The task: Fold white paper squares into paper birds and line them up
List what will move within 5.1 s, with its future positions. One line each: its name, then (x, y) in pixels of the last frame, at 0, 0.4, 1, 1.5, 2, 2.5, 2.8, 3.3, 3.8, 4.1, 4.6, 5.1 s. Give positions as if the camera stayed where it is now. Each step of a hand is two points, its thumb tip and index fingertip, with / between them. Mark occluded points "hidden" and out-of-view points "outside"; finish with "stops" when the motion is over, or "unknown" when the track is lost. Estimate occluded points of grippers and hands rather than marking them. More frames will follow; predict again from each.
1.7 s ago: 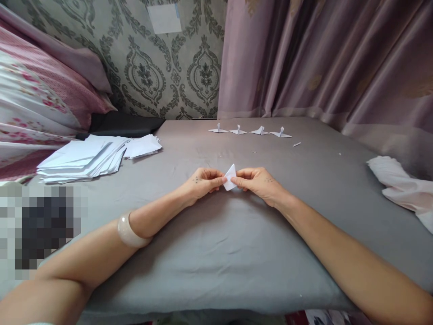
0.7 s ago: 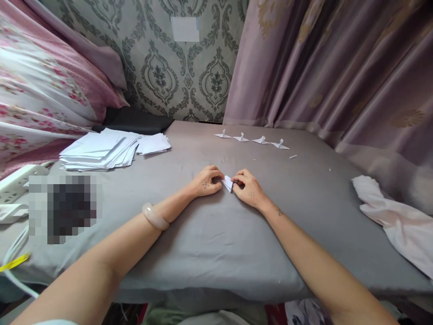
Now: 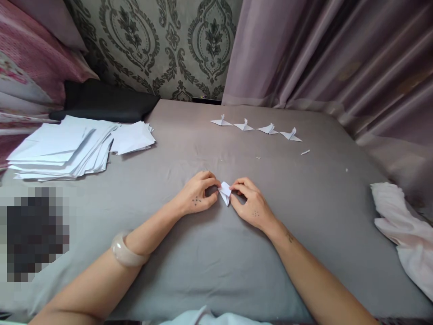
partly folded white paper bird: (225, 192) (225, 191) (226, 189) (225, 188) (225, 188) (227, 190) (225, 189) (225, 188) (225, 189) (225, 190) (223, 186) (225, 183)
left hand: (215, 193)/(222, 188) (220, 188)/(221, 189) (220, 185)/(219, 189) (220, 185)/(218, 189) (219, 186)/(222, 186) (217, 194)/(226, 192) (214, 196)/(221, 195) (212, 192)/(221, 189) (214, 192)/(222, 190) (213, 192)/(223, 190) (223, 187)/(217, 175) (227, 187)/(223, 187)
right hand: (233, 195)/(227, 191) (232, 188)/(229, 191) (231, 185)/(231, 191) (231, 185)/(232, 191) (231, 185)/(234, 188) (237, 187)/(227, 185) (234, 196)/(222, 193) (231, 192)/(222, 193) (234, 194)/(227, 195) (235, 189)/(229, 187) (230, 186)/(230, 187) (227, 189)/(228, 178)

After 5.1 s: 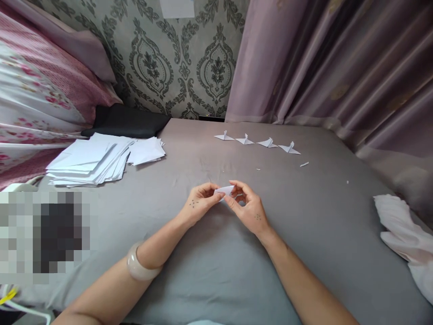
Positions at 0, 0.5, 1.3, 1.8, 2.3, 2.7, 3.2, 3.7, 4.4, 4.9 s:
left hand: (227, 195)/(224, 194) (226, 193)/(221, 185) (213, 192)/(223, 190) (213, 201)/(221, 194) (217, 194)/(218, 195) (216, 191)/(216, 194) (217, 191)/(216, 194) (217, 191)/(215, 194) (216, 203)/(222, 200) (216, 209)/(224, 198)
right hand: (227, 196)/(228, 186) (232, 191)/(232, 191) (239, 192)/(231, 183) (231, 202)/(222, 196) (227, 196)/(224, 196) (228, 192)/(226, 196) (227, 192)/(226, 197) (227, 192)/(228, 198) (228, 198)/(218, 193) (230, 195)/(220, 187)

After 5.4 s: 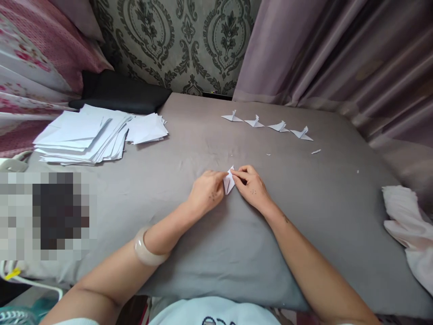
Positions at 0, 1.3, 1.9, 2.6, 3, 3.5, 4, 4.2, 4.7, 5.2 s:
partly folded white paper bird: (229, 181) (230, 180) (231, 162) (243, 171) (241, 179) (239, 180) (240, 181) stops
left hand: (218, 183)/(228, 179) (219, 179)/(229, 177) (227, 169)/(226, 169) (237, 182)/(239, 179) (237, 179)/(235, 174) (240, 181)/(237, 178) (241, 183)/(236, 182) (240, 184)/(236, 178) stops
right hand: (234, 176)/(228, 171) (238, 178)/(234, 169) (252, 175)/(250, 171) (250, 178)/(248, 177) (246, 179)/(244, 179) (243, 182)/(241, 180) (242, 184)/(241, 183) (241, 185)/(238, 183) stops

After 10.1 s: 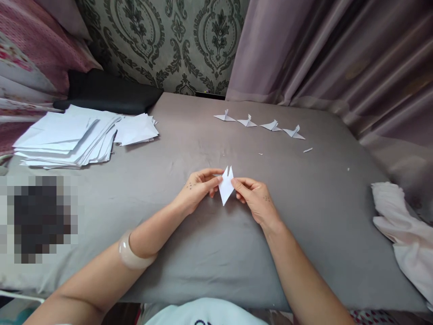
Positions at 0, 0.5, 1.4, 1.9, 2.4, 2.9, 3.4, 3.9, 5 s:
left hand: (226, 178)/(225, 175) (220, 177)/(224, 179) (217, 181)/(222, 182) (219, 178)/(219, 181) (219, 178)/(218, 182) (218, 179)/(218, 179) (218, 188)/(221, 188) (205, 182)/(218, 184) (230, 189)/(224, 183)
right hand: (232, 180)/(229, 182) (231, 180)/(226, 179) (232, 189)/(226, 183) (232, 181)/(229, 183) (231, 179)/(230, 183) (230, 179)/(230, 183) (232, 186)/(224, 182) (236, 190)/(225, 183) (236, 188)/(226, 186)

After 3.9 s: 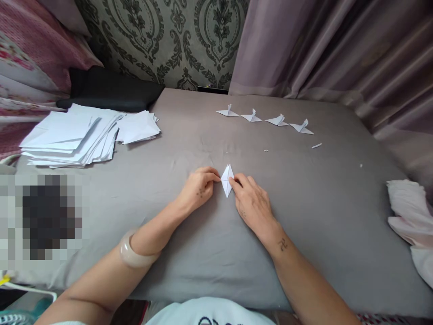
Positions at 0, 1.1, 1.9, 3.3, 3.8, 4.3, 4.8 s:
left hand: (207, 181)/(221, 182) (234, 188)/(227, 182) (231, 172)/(230, 176) (221, 187)/(230, 183) (226, 182)/(227, 184) stops
right hand: (240, 189)/(228, 182) (240, 187)/(229, 184) (236, 177)/(234, 179) (241, 192)/(232, 185) (238, 184)/(234, 187) (237, 181)/(236, 186) (236, 181)/(237, 186)

